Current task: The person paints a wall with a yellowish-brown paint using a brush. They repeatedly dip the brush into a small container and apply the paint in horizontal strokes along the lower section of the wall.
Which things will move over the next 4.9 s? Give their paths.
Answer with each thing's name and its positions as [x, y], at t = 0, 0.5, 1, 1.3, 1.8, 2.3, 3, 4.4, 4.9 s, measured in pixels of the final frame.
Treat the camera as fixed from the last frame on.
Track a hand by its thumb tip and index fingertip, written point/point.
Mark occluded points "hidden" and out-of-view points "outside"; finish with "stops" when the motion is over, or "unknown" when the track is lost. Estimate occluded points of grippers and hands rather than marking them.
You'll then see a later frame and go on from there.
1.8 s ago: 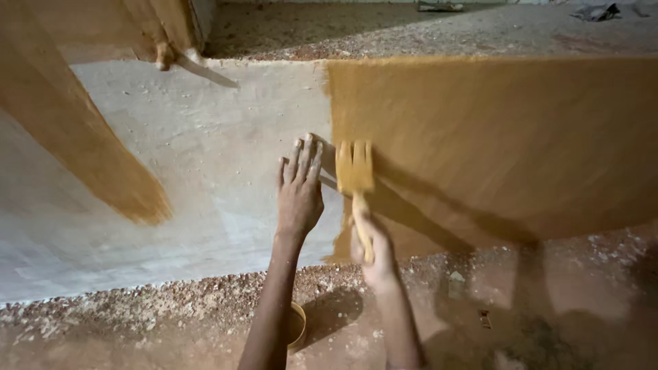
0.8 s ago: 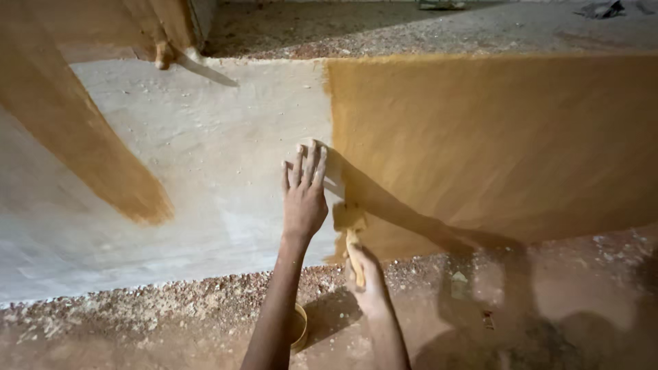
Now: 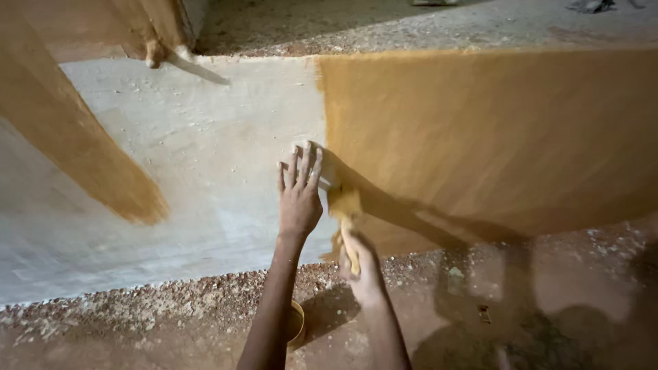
wide paint-covered brush: [347, 219] [346, 215] [364, 158] [351, 201] [357, 169] [352, 198] [356, 204] [360, 203] [353, 216]
left hand: [305, 188]/[319, 151] [304, 189]/[319, 153] [301, 192]/[319, 154] [302, 193]/[319, 156] [300, 195]/[320, 158] [301, 197]/[319, 158] [304, 200]/[321, 162] [304, 220]/[322, 187] [307, 225]/[322, 193]
right hand: [348, 232]/[342, 241] [347, 231]/[341, 238] [367, 186]/[356, 197] [348, 222]/[343, 231] [358, 205]/[350, 209] [353, 222]/[343, 230] [359, 232]/[350, 236] [363, 232]/[347, 228] [357, 238]/[343, 236]

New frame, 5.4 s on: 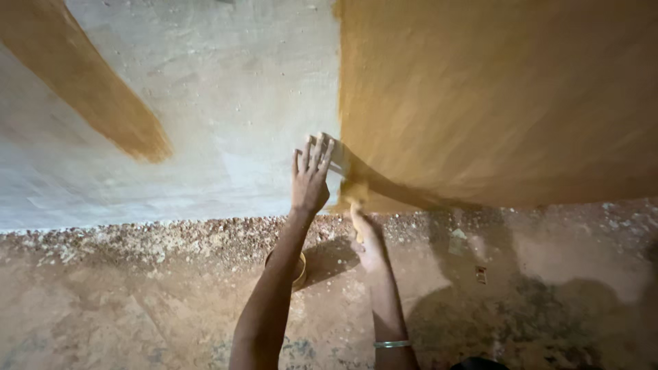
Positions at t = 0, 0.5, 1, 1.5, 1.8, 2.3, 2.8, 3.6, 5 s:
wide paint-covered brush: [356, 202] [349, 183] [366, 139] [359, 152] [343, 208] [351, 163] [364, 147] [345, 201] [341, 200]
left hand: [310, 176]/[330, 141] [307, 160]/[323, 125] [307, 161]/[323, 127] [306, 163]/[324, 127] [306, 162]/[323, 126] [305, 162]/[323, 126] [304, 170]/[322, 135] [306, 172]/[323, 140] [303, 180]/[324, 147]
right hand: [354, 207]/[344, 210] [350, 194]/[342, 203] [366, 174]/[352, 166] [360, 186]/[346, 186] [343, 207]/[336, 219] [354, 187]/[344, 181] [365, 181]/[353, 170] [348, 210]/[339, 208] [343, 209]/[339, 222]

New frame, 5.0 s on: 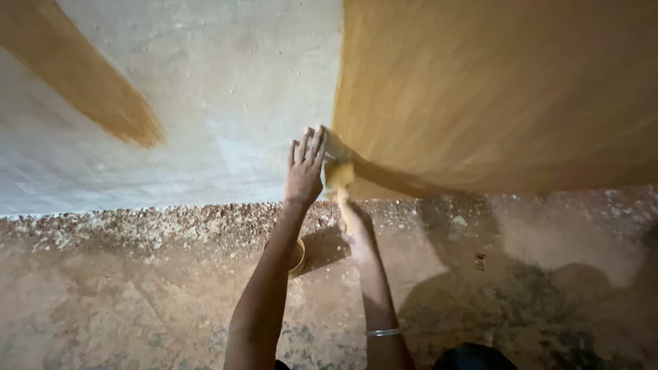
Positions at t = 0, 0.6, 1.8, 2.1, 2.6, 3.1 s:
wide paint-covered brush: [341, 188] [337, 198] [338, 220] [307, 198] [287, 248] [294, 267]
left hand: [302, 166]/[324, 132] [301, 166]/[324, 133] [295, 189]/[310, 166] [266, 229]/[268, 229] [270, 239]/[267, 239] [272, 245]/[271, 245]
right hand: [344, 197]/[340, 210] [344, 198]/[331, 205] [335, 227]/[335, 237] [323, 209]/[322, 205] [310, 248]/[301, 248] [302, 264]/[304, 266]

